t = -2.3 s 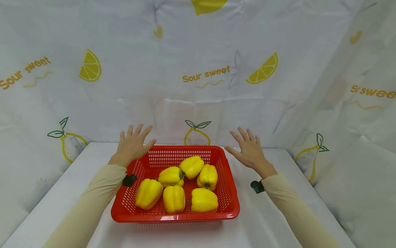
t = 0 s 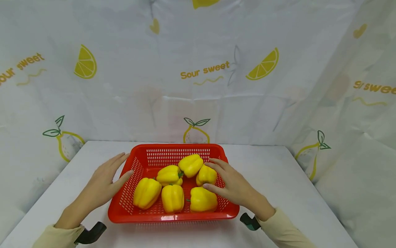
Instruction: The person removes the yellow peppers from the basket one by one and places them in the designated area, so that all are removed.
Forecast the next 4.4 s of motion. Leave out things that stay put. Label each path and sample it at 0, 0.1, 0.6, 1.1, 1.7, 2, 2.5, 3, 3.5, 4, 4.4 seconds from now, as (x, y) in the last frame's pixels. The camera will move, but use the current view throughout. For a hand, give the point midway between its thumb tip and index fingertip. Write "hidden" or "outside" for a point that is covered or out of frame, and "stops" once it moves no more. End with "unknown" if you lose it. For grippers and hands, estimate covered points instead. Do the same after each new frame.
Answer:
left hand: (135, 164) (134, 166) (131, 175) (134, 183) (136, 188) stops
right hand: (208, 175) (207, 177) (199, 188) (196, 195) (197, 200) (198, 201) (199, 202) (199, 201) (198, 195) stops

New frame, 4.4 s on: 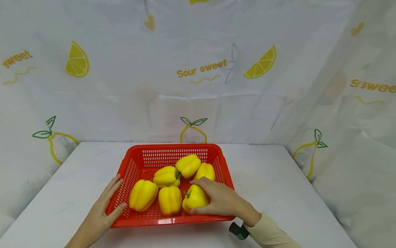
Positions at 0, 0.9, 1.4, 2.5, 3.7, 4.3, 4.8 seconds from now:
yellow bell pepper: (196, 200) (196, 197) (197, 192) (216, 167) (229, 157) (232, 153) (233, 151)
right hand: (194, 198) (194, 196) (196, 190) (217, 164) (231, 154) (236, 149) (238, 147)

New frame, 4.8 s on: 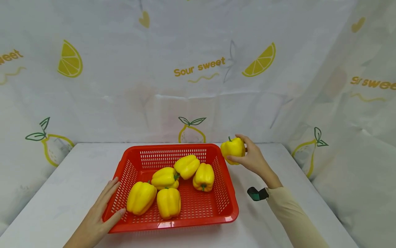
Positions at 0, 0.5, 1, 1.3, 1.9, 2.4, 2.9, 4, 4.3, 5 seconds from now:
right hand: (237, 146) (238, 146) (238, 146) (238, 146) (238, 147) (237, 146) (238, 146) (240, 147) (239, 148) (230, 151)

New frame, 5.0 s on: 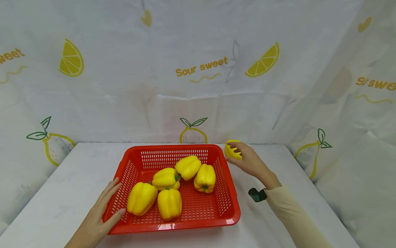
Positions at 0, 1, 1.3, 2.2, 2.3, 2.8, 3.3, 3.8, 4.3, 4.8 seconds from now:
yellow bell pepper: (205, 178) (205, 178) (205, 178) (205, 178) (205, 178) (204, 181) (204, 181) (202, 183) (201, 187) (201, 188)
right hand: (231, 152) (218, 163) (214, 168) (207, 182) (206, 183) (206, 183) (208, 183) (206, 186) (204, 189) (204, 191)

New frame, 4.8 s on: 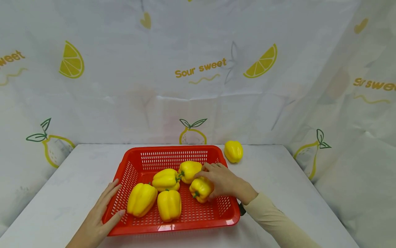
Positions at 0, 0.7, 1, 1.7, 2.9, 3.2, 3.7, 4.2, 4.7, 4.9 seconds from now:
yellow bell pepper: (201, 189) (200, 189) (200, 188) (200, 183) (212, 164) (216, 160) (223, 157) (225, 157) (231, 152) (235, 151)
right hand: (203, 191) (202, 191) (201, 190) (200, 182) (214, 163) (218, 160) (224, 156) (228, 156) (235, 151) (239, 149)

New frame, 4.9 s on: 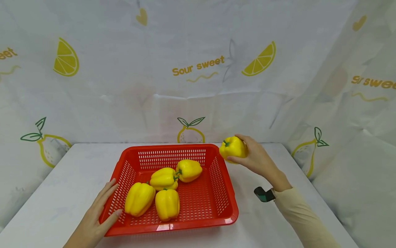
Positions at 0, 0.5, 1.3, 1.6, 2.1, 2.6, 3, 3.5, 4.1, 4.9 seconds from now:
yellow bell pepper: (233, 149) (240, 148) (249, 147) (251, 147) (252, 147) (253, 145) (252, 146) (251, 148) stops
right hand: (237, 147) (242, 144) (254, 142) (255, 141) (257, 141) (260, 142) (259, 141) (258, 144) (257, 145) (255, 145)

